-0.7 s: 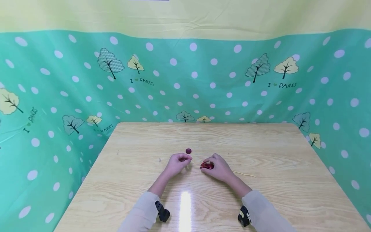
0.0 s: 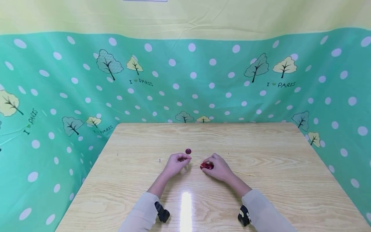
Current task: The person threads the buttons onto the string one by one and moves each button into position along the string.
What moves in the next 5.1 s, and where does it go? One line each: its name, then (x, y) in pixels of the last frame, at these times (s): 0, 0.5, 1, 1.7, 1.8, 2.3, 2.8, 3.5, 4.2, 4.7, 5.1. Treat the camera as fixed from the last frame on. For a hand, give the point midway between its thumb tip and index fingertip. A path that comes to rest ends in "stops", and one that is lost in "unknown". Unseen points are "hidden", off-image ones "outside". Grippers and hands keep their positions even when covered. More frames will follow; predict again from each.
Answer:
left hand: (188, 161) (188, 161) (189, 161) (189, 161) (190, 161) (190, 161) (190, 161) (185, 157) (184, 153) (186, 152) (187, 152)
right hand: (201, 168) (200, 167) (199, 162) (193, 162) stops

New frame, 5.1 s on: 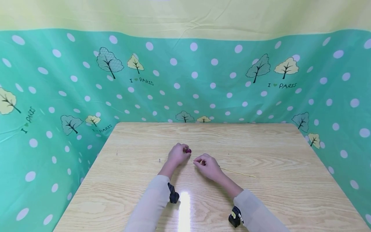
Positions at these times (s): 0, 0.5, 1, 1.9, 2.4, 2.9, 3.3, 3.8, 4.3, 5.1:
dark maroon button: (189, 151) (189, 151) (189, 152) (190, 154) (190, 154) (191, 156) (191, 158) stops
left hand: (187, 152) (187, 153) (188, 154) (189, 156) (189, 157) (189, 158) (188, 159) (191, 160) stops

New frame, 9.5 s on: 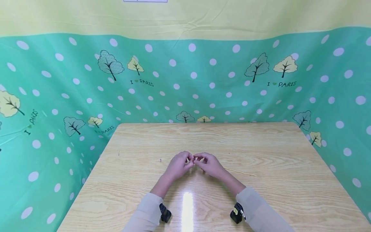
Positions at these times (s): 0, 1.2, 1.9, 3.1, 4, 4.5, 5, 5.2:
dark maroon button: (194, 159) (195, 160) (196, 161) (200, 162) (202, 162) stops
right hand: (191, 160) (192, 162) (194, 163) (197, 164) (199, 164) stops

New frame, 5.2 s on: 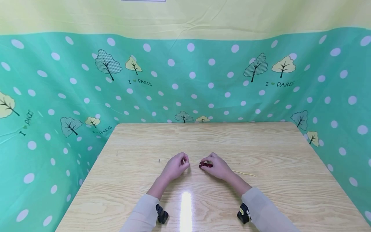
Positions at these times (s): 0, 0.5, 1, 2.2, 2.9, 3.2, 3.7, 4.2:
dark maroon button: (201, 165) (201, 166) (201, 166) (201, 166) (199, 165) (196, 160) (192, 156) (192, 156)
thin yellow string: (221, 168) (221, 168) (221, 168) (220, 168) (210, 164) (207, 159) (202, 156) (201, 156)
shiny red button: hidden hidden (205, 166) (205, 166) (203, 165) (200, 160) (196, 156) (196, 156)
bunch of red buttons: (209, 166) (209, 166) (209, 166) (209, 166) (208, 165) (205, 159) (202, 156) (202, 156)
gray-brown button: hidden hidden hidden (216, 167) (214, 163) (212, 159) (207, 156) (207, 156)
left hand: (185, 164) (185, 164) (184, 165) (184, 165) (181, 162) (179, 159) (174, 158) (175, 158)
right hand: (200, 166) (200, 166) (205, 165) (229, 171) (228, 160) (227, 156) (222, 153) (220, 155)

